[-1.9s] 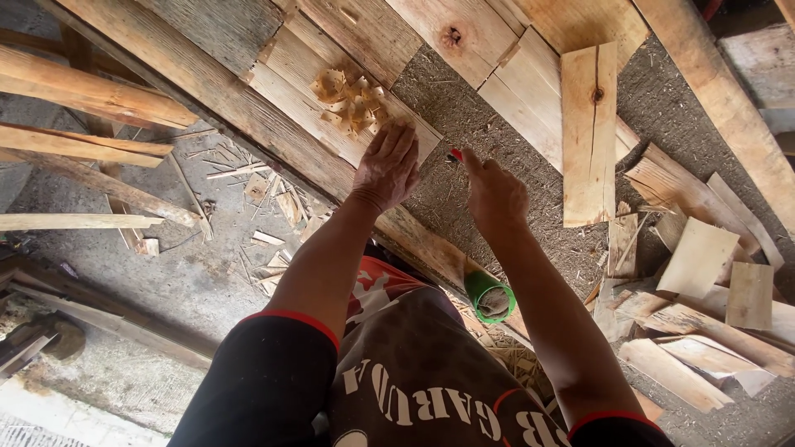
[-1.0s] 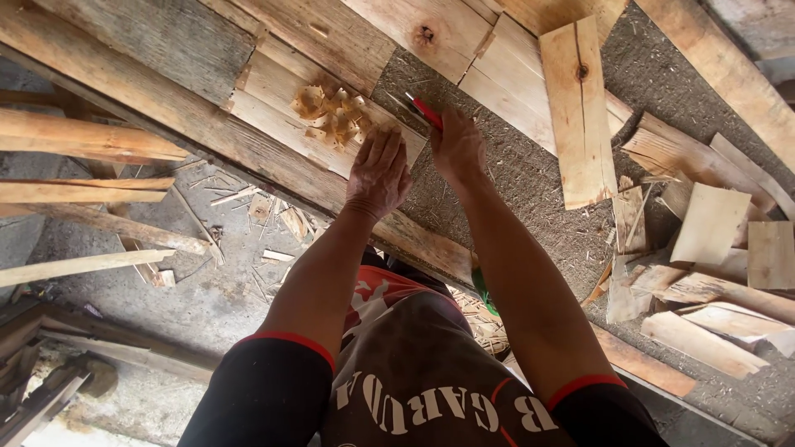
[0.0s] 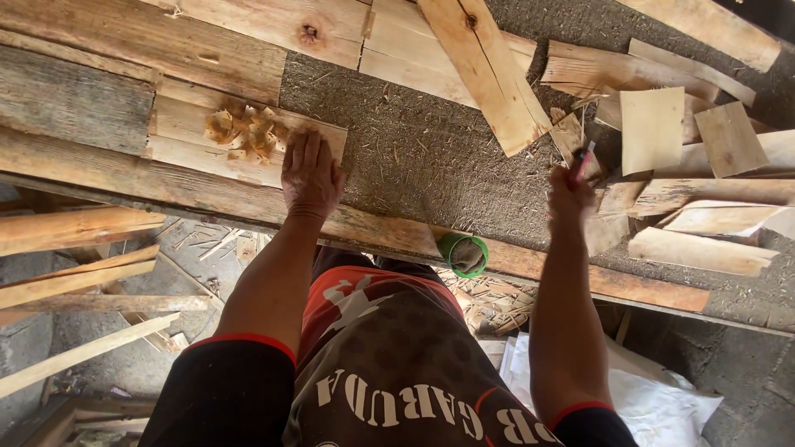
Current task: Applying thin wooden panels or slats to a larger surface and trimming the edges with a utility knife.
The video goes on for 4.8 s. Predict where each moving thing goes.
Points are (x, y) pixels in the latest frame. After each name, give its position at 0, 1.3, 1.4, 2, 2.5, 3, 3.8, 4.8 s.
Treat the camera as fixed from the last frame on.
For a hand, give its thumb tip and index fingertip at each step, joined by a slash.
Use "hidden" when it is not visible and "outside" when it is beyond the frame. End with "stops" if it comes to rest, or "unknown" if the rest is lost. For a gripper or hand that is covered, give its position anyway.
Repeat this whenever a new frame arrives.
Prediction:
red utility knife: (579, 164) (574, 140) (566, 141) (486, 123) (477, 120) (475, 118) (488, 121) (420, 124)
light wooden panel with a dark knot and crack: (484, 65) (495, 57) (476, 68) (377, 111) (372, 113) (371, 110) stops
right hand: (558, 171)/(560, 176) (549, 139)/(557, 138) (538, 140)/(546, 139) (464, 140)/(470, 137) (457, 141)/(462, 141) (456, 139)/(461, 135) (466, 136)/(470, 136) (419, 141)/(425, 108)

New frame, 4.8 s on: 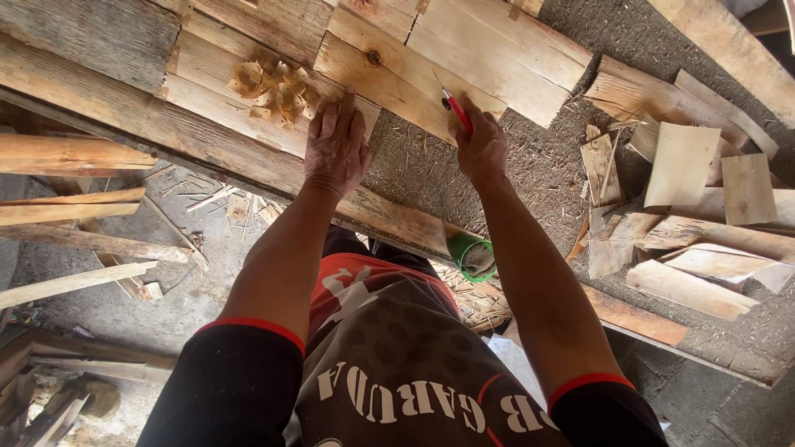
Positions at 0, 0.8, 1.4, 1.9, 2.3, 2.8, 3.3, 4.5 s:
red utility knife: (457, 112) (462, 113) (462, 109) (461, 102) (412, 46) (372, 18) (372, 17) (400, 34)
left hand: (363, 144)/(352, 105) (387, 83)/(369, 42) (386, 74)/(369, 36) (396, 76)/(375, 35) stops
right hand: (453, 129)/(466, 96) (456, 129)/(469, 93) (455, 128)/(468, 91) (453, 122)/(468, 86) (423, 55)/(425, 58) (393, 30)/(390, 20) (393, 29)/(390, 19) (415, 49)/(421, 47)

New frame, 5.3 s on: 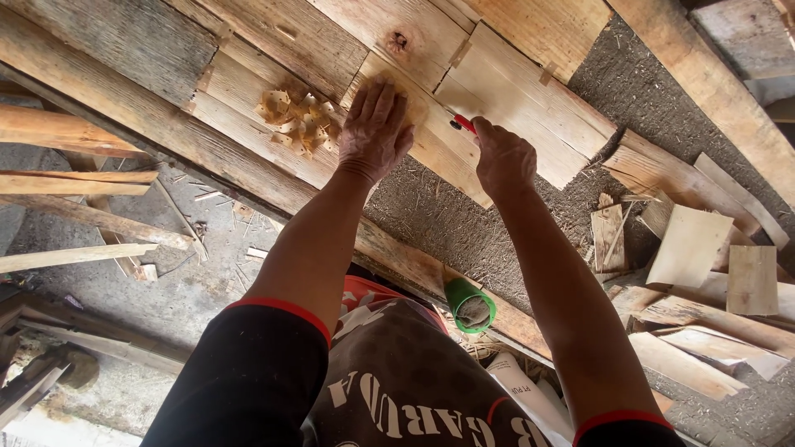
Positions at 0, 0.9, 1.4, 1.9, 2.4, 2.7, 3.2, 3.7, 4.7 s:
red utility knife: (463, 123) (497, 152) (495, 149) (474, 131) (481, 138) (488, 144) (508, 159) (528, 174) (517, 160)
right hand: (478, 134)/(479, 137) (506, 163)/(509, 162) (502, 158)/(499, 153) (491, 142)/(486, 138) (502, 152)/(497, 150) (508, 161)/(502, 157) (524, 168)/(519, 163) (544, 181)/(536, 178) (510, 166)/(516, 170)

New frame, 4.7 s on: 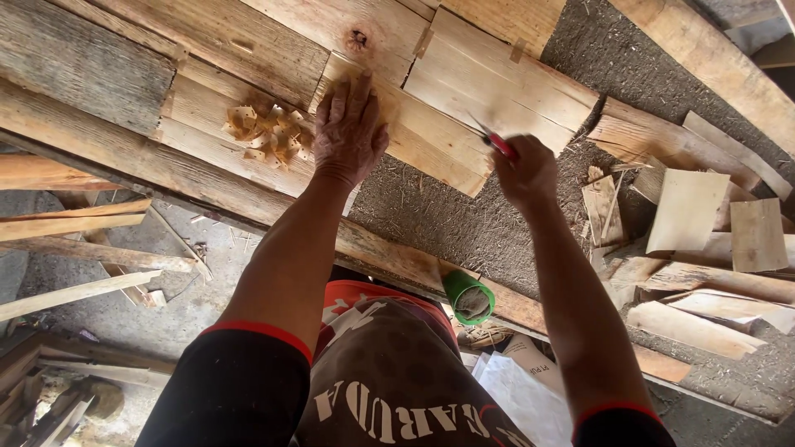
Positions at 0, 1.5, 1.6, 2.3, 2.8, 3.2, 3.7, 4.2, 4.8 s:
red utility knife: (499, 144) (558, 71) (647, 101) (581, 193) (567, 201) stops
long thin wood sliver: hidden hidden (549, 144) (622, 175) (605, 183) stops
left hand: (383, 125)/(369, 86) (381, 119)/(367, 80) (383, 121)/(368, 81) (390, 126)/(370, 84) (392, 123)/(370, 81) (392, 121)/(371, 75) (391, 120)/(376, 69) (386, 117)/(371, 70) (384, 56)/(373, 1)
right hand: (496, 151)/(503, 154) (552, 71)/(547, 79) (622, 91)/(626, 91) (572, 196)/(598, 199) (440, 88)/(472, 37) (425, 74)/(457, 25) (419, 65)/(458, 23) (396, 48)/(459, 20) (397, 51)/(461, 21)

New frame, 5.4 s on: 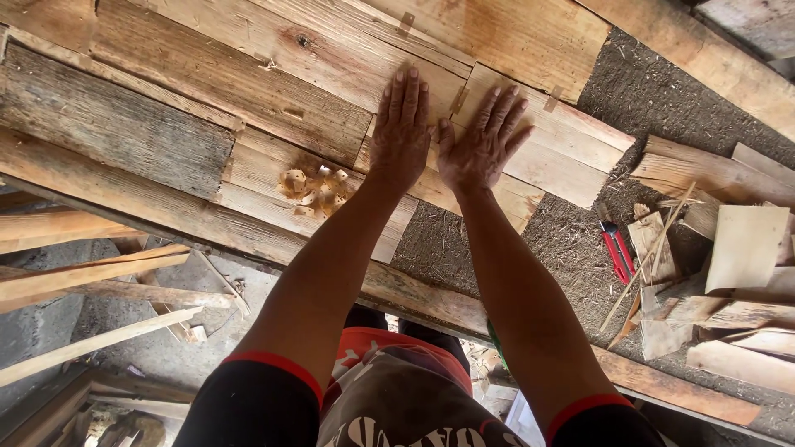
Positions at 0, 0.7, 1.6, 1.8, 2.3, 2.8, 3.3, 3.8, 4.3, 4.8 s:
red utility knife: (616, 248) (616, 248) (616, 248) (616, 248) (606, 246) (644, 250) (441, 59) (412, 61) (448, 58) (442, 58)
left hand: (433, 124)/(420, 80) (453, 127)/(446, 83) (463, 124)/(451, 72) (463, 126)/(460, 76) (460, 127)/(458, 77) (465, 128)/(458, 77) (464, 128)/(453, 74) stops
right hand: (443, 116)/(500, 86) (468, 119)/(497, 85) (480, 134)/(507, 94) (504, 160)/(526, 118) (589, 266)/(624, 250) (640, 263)/(650, 253) (458, 71)/(446, 51) (440, 71)/(420, 28) (453, 76)/(458, 37) (466, 83)/(464, 45)

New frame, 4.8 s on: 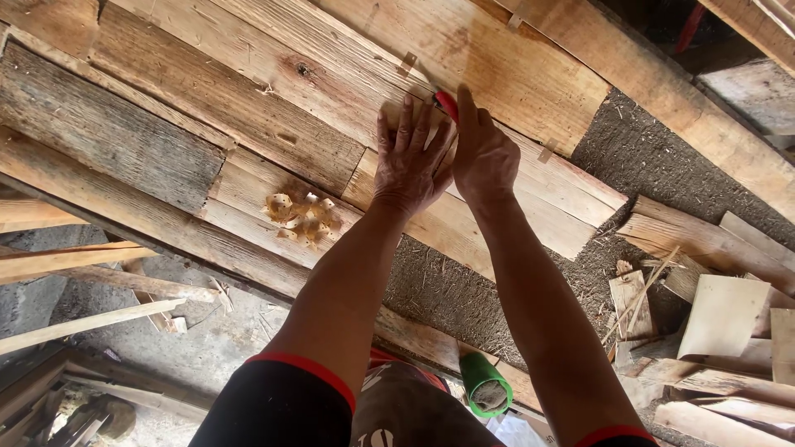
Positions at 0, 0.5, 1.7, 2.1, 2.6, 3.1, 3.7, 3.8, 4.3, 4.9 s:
red utility knife: (445, 103) (430, 102) (432, 99) (448, 107) (470, 123) (495, 131) (436, 108) (429, 105) stops
right hand: (466, 127)/(467, 92) (451, 135)/(445, 86) (468, 132)/(446, 87) (484, 140)/(461, 97) (502, 151)/(483, 115) (523, 151)/(504, 122) (472, 137)/(448, 97) (463, 134)/(441, 91) (456, 134)/(438, 92) (458, 131)/(434, 84)

